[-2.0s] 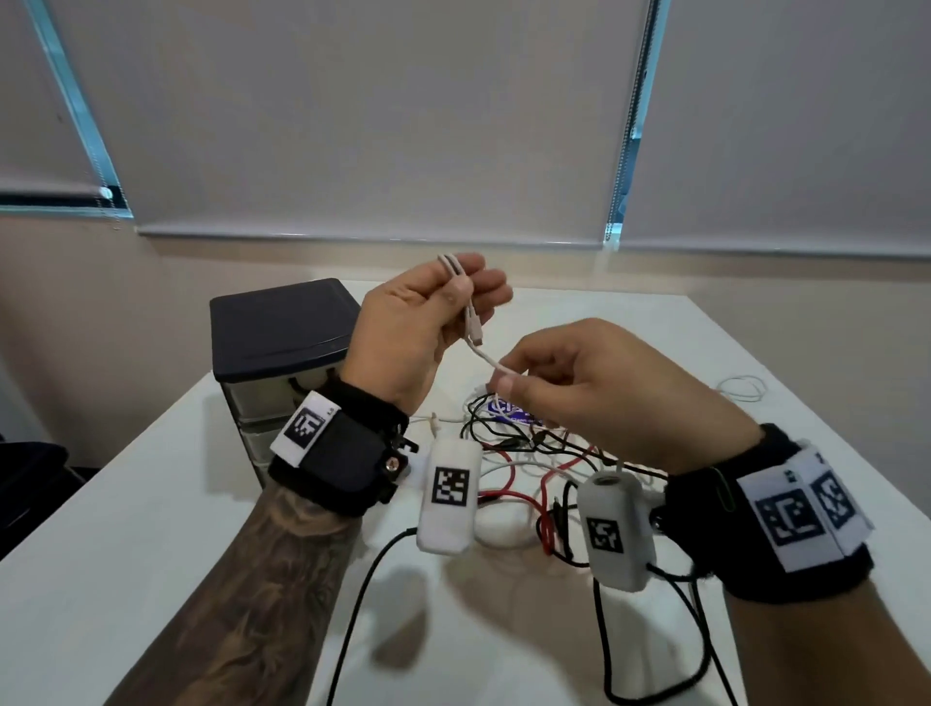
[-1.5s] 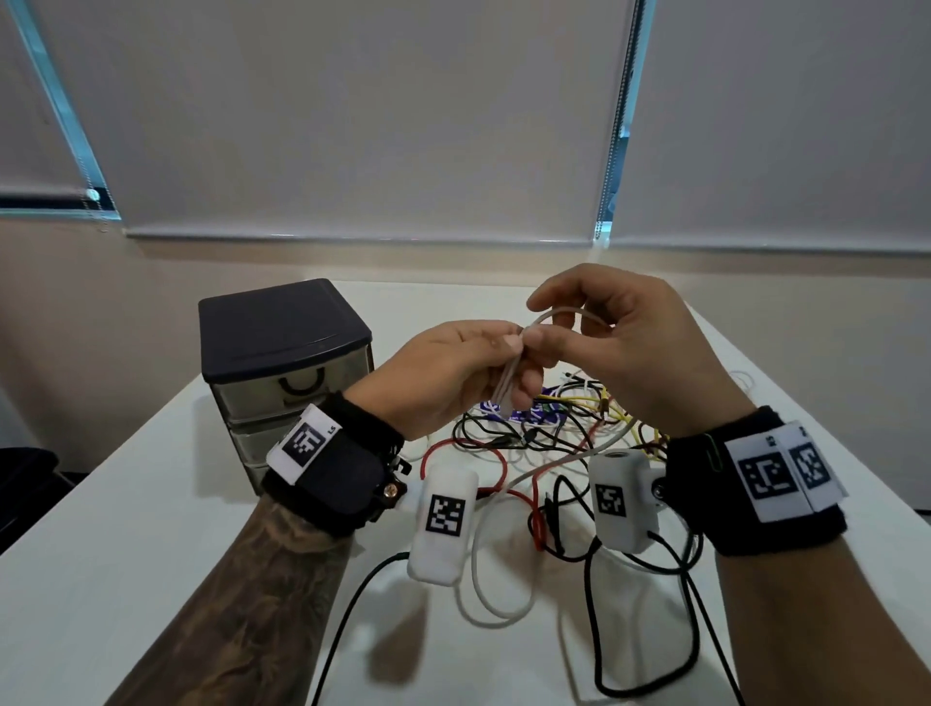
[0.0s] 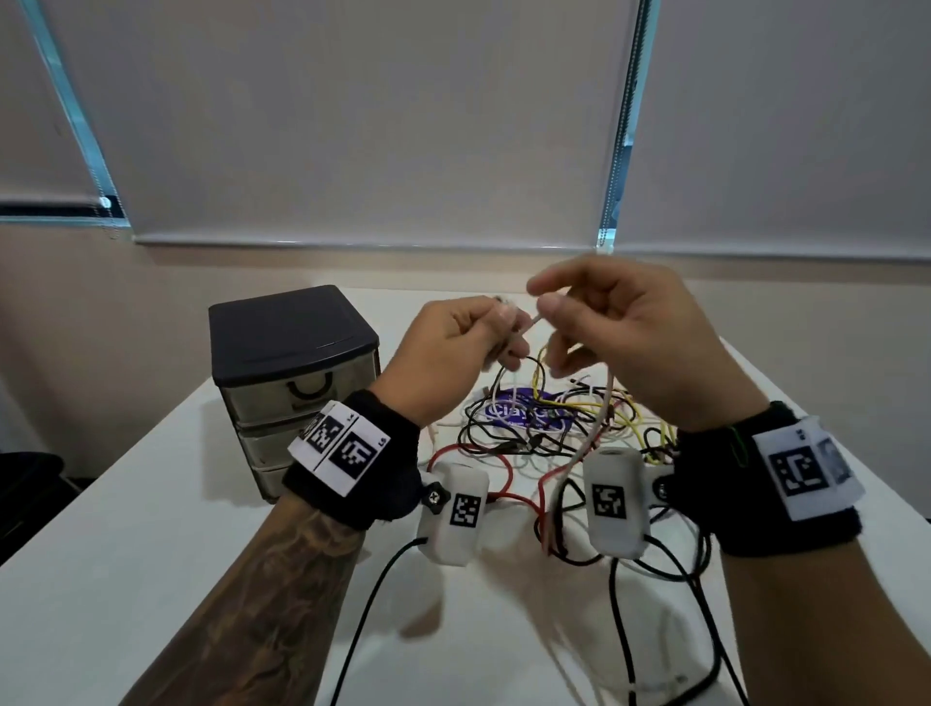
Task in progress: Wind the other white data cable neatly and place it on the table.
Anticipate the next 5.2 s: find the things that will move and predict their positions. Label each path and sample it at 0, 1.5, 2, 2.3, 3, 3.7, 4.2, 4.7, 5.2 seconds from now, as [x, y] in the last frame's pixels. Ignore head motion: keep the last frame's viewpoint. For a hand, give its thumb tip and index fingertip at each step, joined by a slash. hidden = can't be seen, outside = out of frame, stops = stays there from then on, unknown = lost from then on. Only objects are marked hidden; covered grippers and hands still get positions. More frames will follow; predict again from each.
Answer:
white data cable: [521, 328] [505, 380] [459, 319] [428, 302] [425, 308] [516, 353] [504, 343] [485, 358] [501, 397]
left hand: [500, 308]/[520, 335] [510, 341]/[525, 388] [426, 282]/[451, 275] [393, 265]/[415, 251] [388, 271]/[406, 265] [507, 317]/[529, 352] [488, 303]/[525, 331] [489, 315]/[483, 328] [522, 354]/[521, 322]
right hand: [542, 305]/[529, 301] [536, 335]/[543, 331] [490, 358]/[477, 369] [475, 375]/[475, 399] [491, 365]/[473, 382] [534, 337]/[521, 323] [525, 353]/[522, 350] [518, 325]/[523, 311] [524, 346]/[516, 323]

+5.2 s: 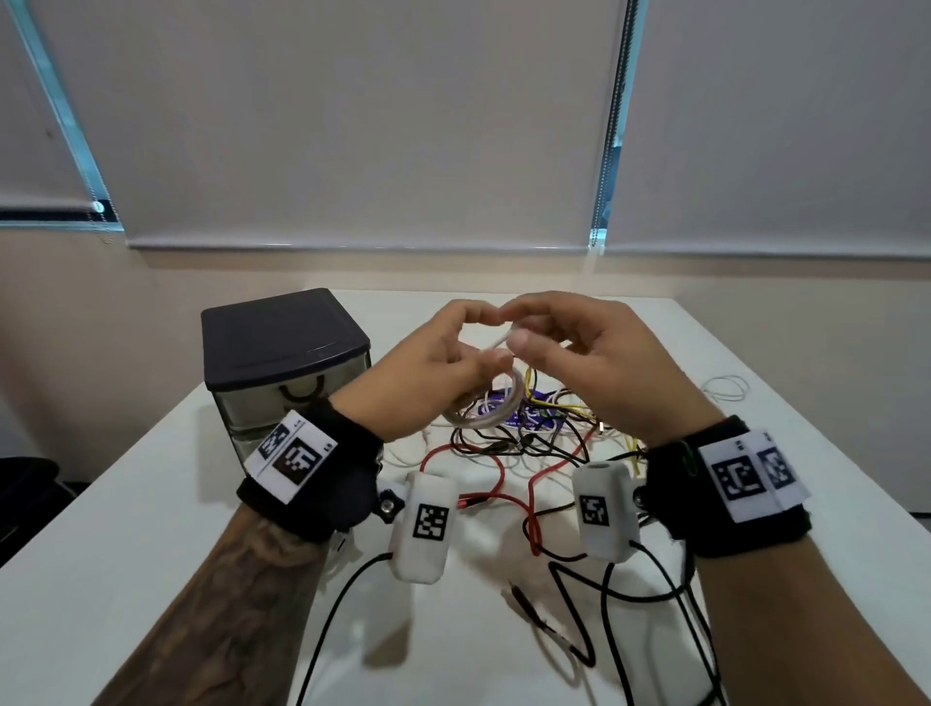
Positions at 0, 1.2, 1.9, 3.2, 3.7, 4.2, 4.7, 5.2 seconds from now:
white data cable: [487, 396] [500, 346] [506, 341] [517, 335] [550, 361] [560, 363] [482, 347] [387, 474]
left hand: [508, 353]/[507, 322] [490, 318]/[496, 313] [504, 326]/[505, 318] [490, 316]/[505, 314] [530, 344]/[544, 339] [540, 346]/[553, 348] [480, 333]/[488, 317] [391, 449]/[394, 454]
right hand: [508, 346]/[501, 324] [528, 325]/[522, 317] [498, 331]/[511, 319] [519, 324]/[536, 319] [558, 277]/[549, 285] [570, 279]/[555, 292] [508, 337]/[500, 358] [442, 459]/[427, 451]

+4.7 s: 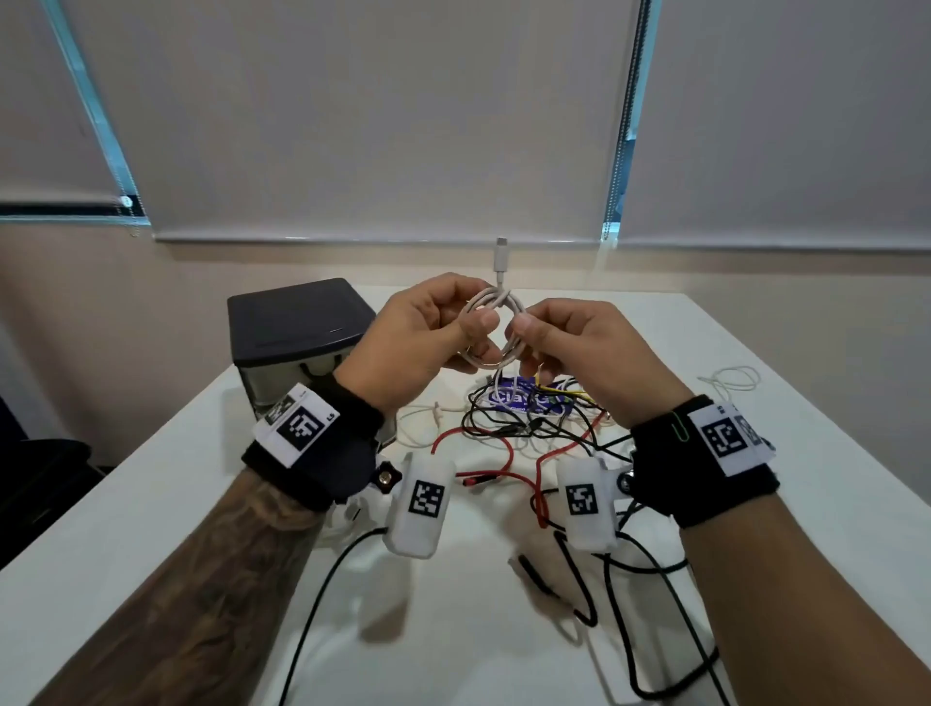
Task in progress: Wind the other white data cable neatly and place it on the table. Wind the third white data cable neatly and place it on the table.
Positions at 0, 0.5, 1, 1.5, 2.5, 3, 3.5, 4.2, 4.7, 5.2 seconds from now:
white data cable: [492, 326] [397, 453] [377, 533] [392, 528] [401, 526] stops
off-white data cable: [422, 422] [420, 410] [418, 400] [477, 314] [556, 252] [640, 174] [564, 289] [570, 267] [568, 353] [587, 475]
tangle of black, red and yellow cables: [529, 425] [529, 425] [529, 425] [529, 425] [529, 425] [597, 444] [581, 439] [576, 443] [590, 469] [575, 452]
left hand: [491, 316]/[498, 301] [405, 427]/[408, 433] [404, 497]/[406, 494] [409, 492]/[408, 489] [535, 226]/[538, 239] [563, 377]/[571, 377] [553, 327]/[555, 335] [558, 322]/[573, 331] [575, 419]/[561, 431] [504, 472]/[505, 444]
right hand: [518, 320]/[509, 341] [453, 438]/[439, 431] [440, 397]/[434, 392] [499, 276]/[494, 260] [517, 309]/[518, 331] [609, 139]/[596, 158] [577, 288]/[596, 306] [542, 285]/[546, 293] [559, 368]/[588, 393] [580, 467]/[626, 495]

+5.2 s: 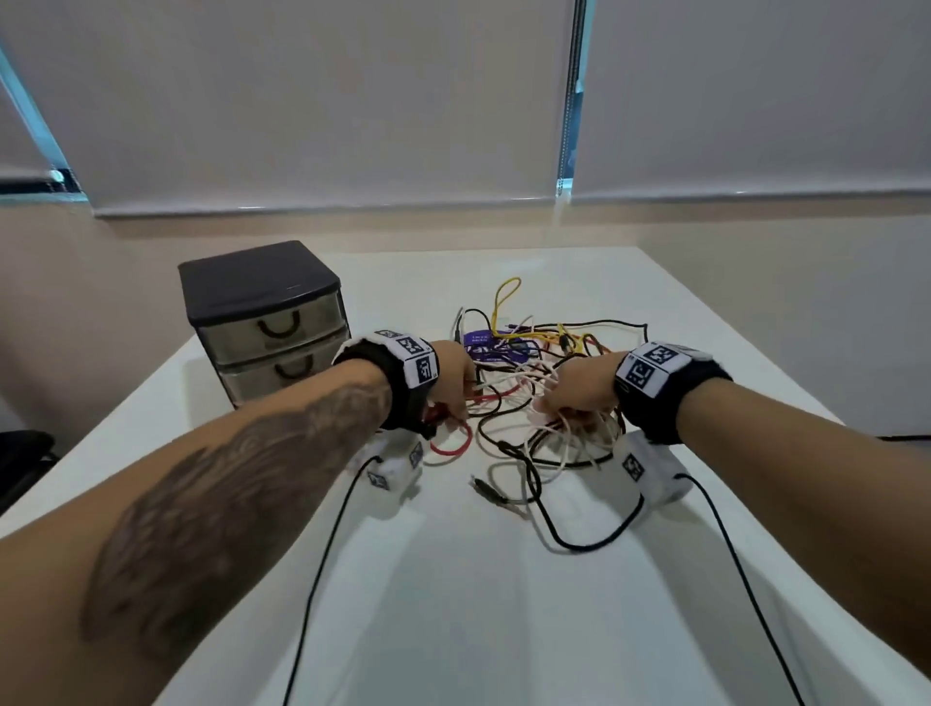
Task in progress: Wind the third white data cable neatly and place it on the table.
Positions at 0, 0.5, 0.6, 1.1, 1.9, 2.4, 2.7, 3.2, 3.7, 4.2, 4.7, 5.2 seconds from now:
off-white data cable: [538, 408] [530, 270] [524, 253] [536, 307] [496, 231] [464, 277] [491, 289] [504, 280] [453, 280] [507, 274] [444, 265] [408, 264]
tangle of black, red and yellow cables: [524, 386] [529, 369] [532, 369] [516, 358] stops
left hand: [464, 413]/[465, 390] [484, 293]/[473, 310] [501, 293]/[506, 316] [484, 324]/[477, 359] [440, 255]/[451, 285] [455, 236]/[466, 216] [479, 286]/[499, 294] [477, 254]/[501, 252] [447, 252]/[466, 251] [503, 275]/[522, 285] [424, 225]/[444, 221] [403, 226]/[423, 234]
right hand: [534, 403]/[574, 423] [529, 287]/[547, 307] [514, 274]/[530, 295] [536, 335]/[551, 345] [534, 213]/[532, 250] [470, 318]/[489, 344] [495, 273]/[508, 287] [507, 273]/[498, 283] [480, 263]/[494, 302] [535, 235]/[527, 261] [456, 306]/[460, 330] [453, 303]/[458, 327]

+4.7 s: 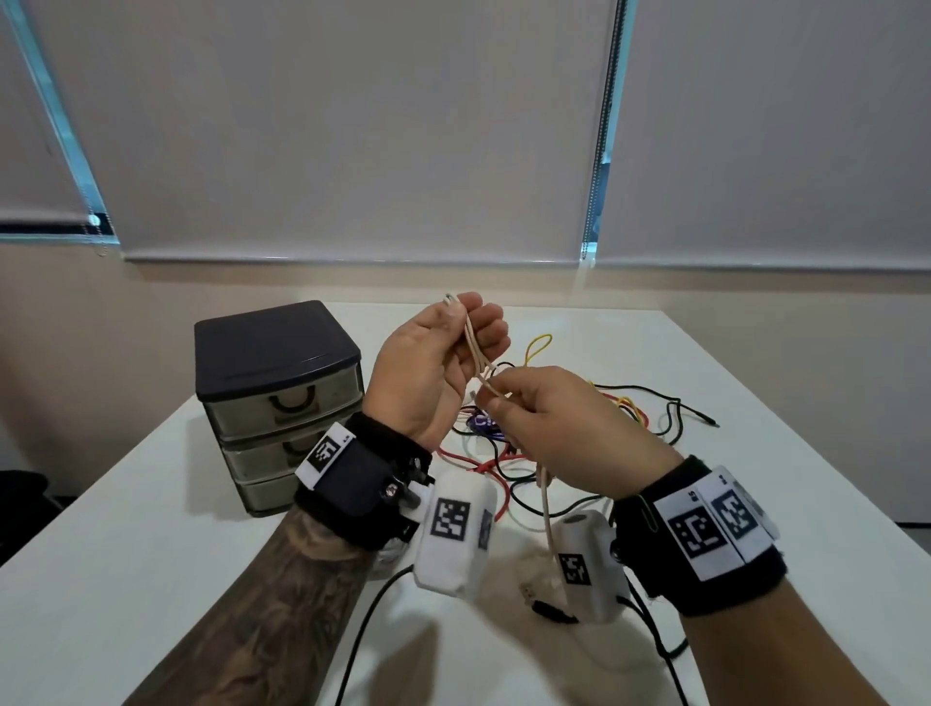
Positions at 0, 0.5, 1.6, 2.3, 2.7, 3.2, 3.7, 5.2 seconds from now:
off-white data cable: [476, 349] [438, 348] [447, 348] [484, 341] [468, 350] [493, 353] [479, 349] [525, 374]
left hand: [456, 305]/[479, 303] [434, 305]/[454, 313] [446, 313]/[467, 324] [447, 281]/[447, 324] [427, 281]/[418, 342] [456, 300]/[453, 357] [436, 293]/[428, 328] [550, 384]/[521, 374]
right hand: [486, 394]/[489, 421] [487, 397]/[490, 424] [483, 388]/[481, 414] [511, 365]/[490, 382] [498, 389]/[470, 382] [510, 362]/[509, 392] [524, 383]/[496, 391] [565, 326]/[553, 346]

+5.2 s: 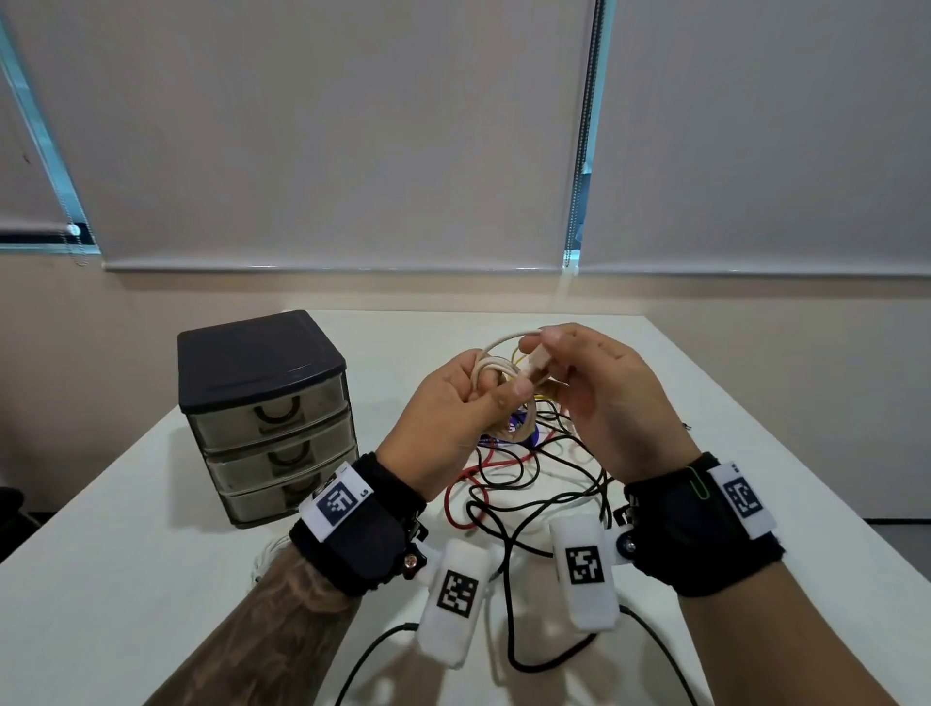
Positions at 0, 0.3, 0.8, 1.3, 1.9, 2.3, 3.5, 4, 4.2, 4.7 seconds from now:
off-white data cable: [505, 381] [495, 393] [509, 411] [498, 433] [499, 418] [494, 388] [493, 365] [510, 383] [502, 380] [501, 366]
left hand: [529, 391]/[502, 382] [519, 393]/[494, 401] [523, 375]/[501, 412] [503, 401]/[477, 424] [493, 392]/[483, 408] [469, 350]/[469, 375] [462, 332]/[472, 351] [522, 365]/[511, 359] [527, 377]/[506, 359] [526, 381]/[509, 360]
right hand: [542, 334]/[531, 354] [522, 347]/[519, 321] [533, 352]/[537, 353] [514, 407]/[515, 416] [559, 344]/[556, 351] [535, 357]/[519, 345] [461, 392]/[491, 329] [531, 344]/[542, 342] [537, 341]/[527, 349] [530, 377]/[536, 368]

